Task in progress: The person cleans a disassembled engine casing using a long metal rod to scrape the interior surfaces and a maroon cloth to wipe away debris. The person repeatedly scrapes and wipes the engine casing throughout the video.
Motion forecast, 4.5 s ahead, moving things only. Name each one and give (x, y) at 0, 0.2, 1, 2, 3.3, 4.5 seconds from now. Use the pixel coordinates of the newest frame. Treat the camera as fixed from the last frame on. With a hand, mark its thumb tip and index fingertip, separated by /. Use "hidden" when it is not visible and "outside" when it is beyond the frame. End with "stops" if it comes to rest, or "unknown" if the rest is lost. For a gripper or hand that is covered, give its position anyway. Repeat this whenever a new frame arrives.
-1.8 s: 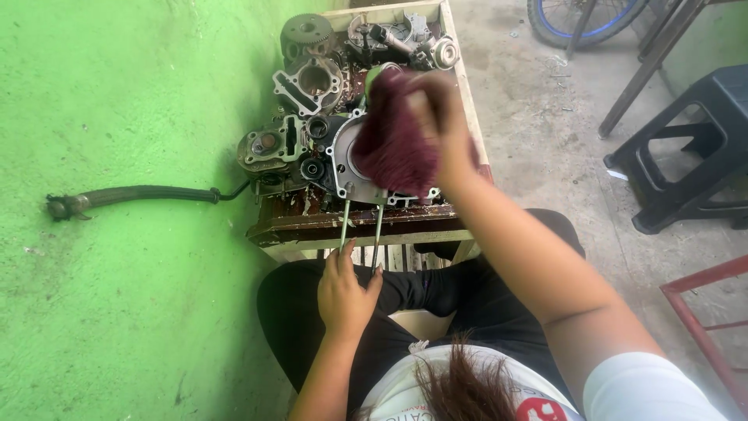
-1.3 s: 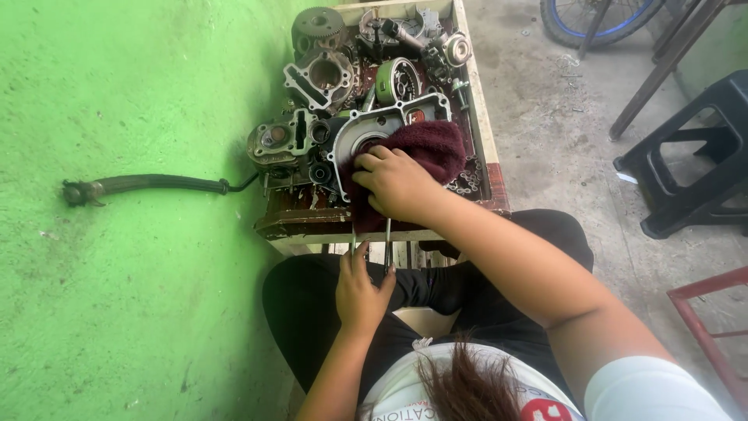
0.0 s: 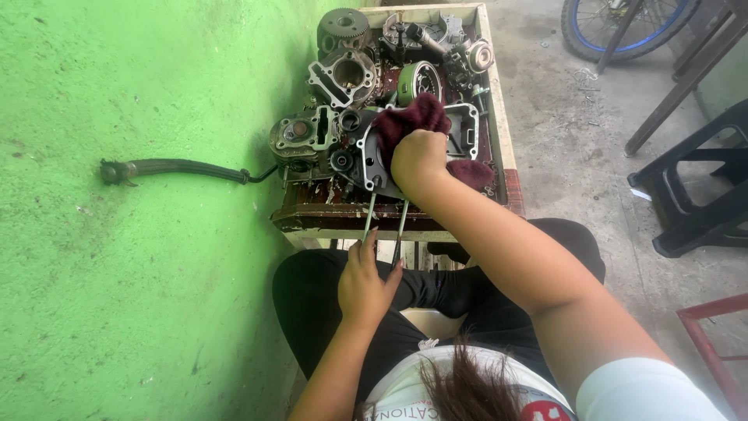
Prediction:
maroon cloth: (418, 131) (413, 150) (411, 190) (462, 168) (479, 167) (486, 170)
right hand: (410, 158)/(417, 157) (411, 170)/(417, 174) (414, 210)/(409, 200) (444, 221)/(451, 208) (452, 208)/(456, 201) (467, 203)/(465, 191)

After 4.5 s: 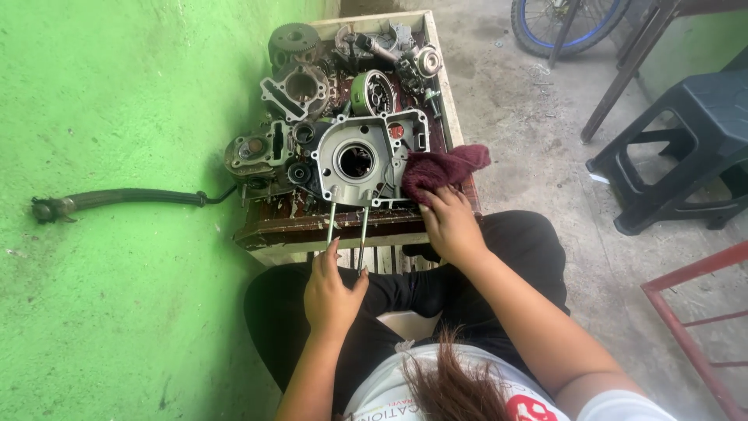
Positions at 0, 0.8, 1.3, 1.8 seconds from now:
maroon cloth: (439, 171) (441, 159) (428, 139) (427, 140)
right hand: (424, 204)/(422, 193) (411, 156)/(406, 135) (402, 172)/(395, 151) (400, 171)/(395, 152)

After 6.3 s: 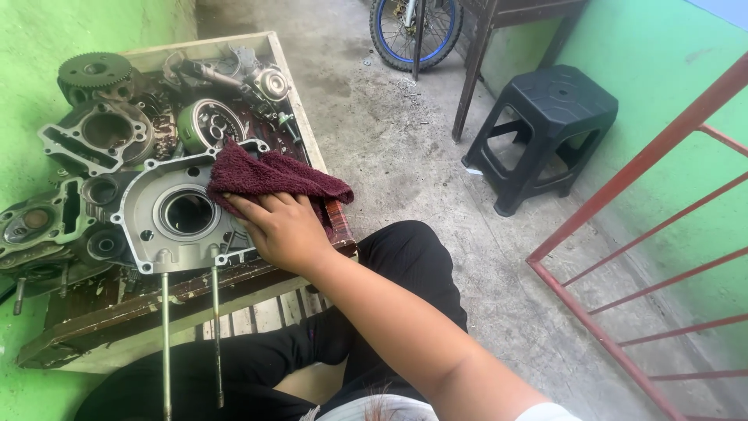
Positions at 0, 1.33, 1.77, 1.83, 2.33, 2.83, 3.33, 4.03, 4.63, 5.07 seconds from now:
maroon cloth: (273, 178) (262, 186) (263, 189) (265, 188) (269, 194) (259, 195) (249, 212) (241, 223) (295, 208) (294, 210)
right hand: (247, 220)/(232, 199) (233, 230)/(222, 208) (237, 234)/(227, 210) (235, 234)/(224, 209) (241, 225)/(230, 199) (225, 238)/(226, 227) (152, 221)/(157, 196) (135, 259)/(138, 252) (304, 183)/(296, 183) (310, 180)/(299, 180)

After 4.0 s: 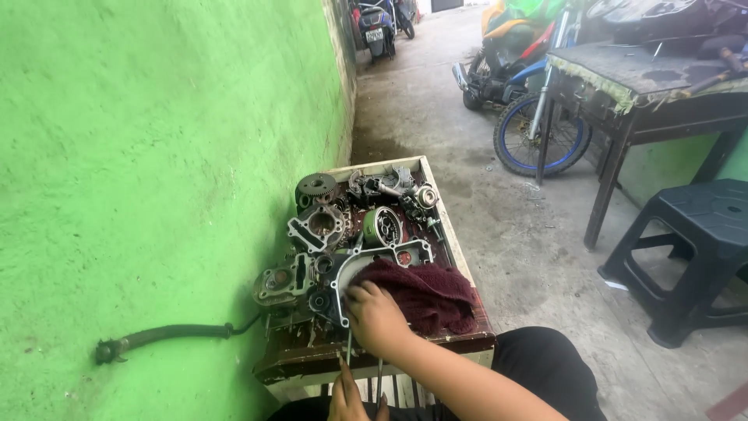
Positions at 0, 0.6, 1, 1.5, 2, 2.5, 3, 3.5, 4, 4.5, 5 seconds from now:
silver engine casing with two long studs: (380, 284) (380, 280) (374, 288) (366, 297) (360, 263) (381, 270) (380, 276) (380, 282) (380, 282) (378, 289) (378, 289)
maroon cloth: (421, 295) (454, 288) (454, 289) (451, 292) (446, 299) (459, 291) (460, 299) (460, 294) (452, 292) (492, 267) (413, 301)
left hand: (383, 403)/(343, 365) (375, 394)/(340, 365) (384, 396)/(349, 374) (379, 404)/(349, 378) outside/(388, 364) (365, 406)/(401, 369) unknown
right hand: (351, 312)/(350, 307) (464, 268)/(455, 266) (469, 265)/(458, 264) (465, 270)/(456, 272) (461, 274)/(452, 276) (460, 272)/(458, 263) (466, 274)/(456, 275) (460, 283)/(461, 271) (470, 270)/(461, 272) (531, 240)/(511, 229) (359, 331)/(360, 303)

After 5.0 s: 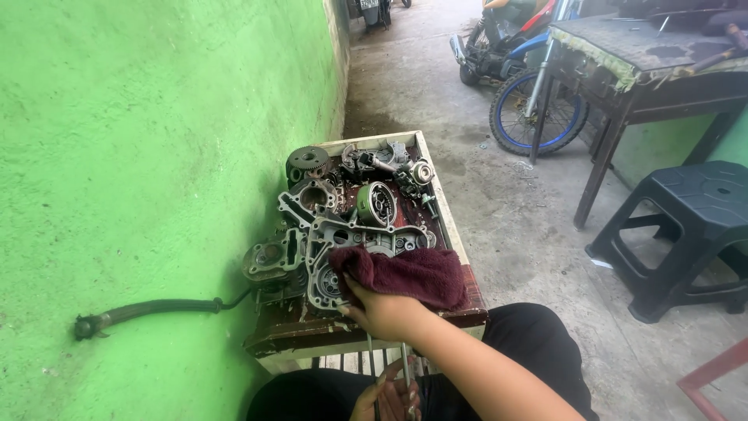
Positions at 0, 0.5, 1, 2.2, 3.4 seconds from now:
maroon cloth: (402, 275) (407, 246) (414, 253) (527, 202) (350, 227)
right hand: (346, 305)/(348, 276) (389, 256)/(387, 242) (365, 282)/(355, 260) (456, 182)/(448, 170) (321, 216)/(307, 199)

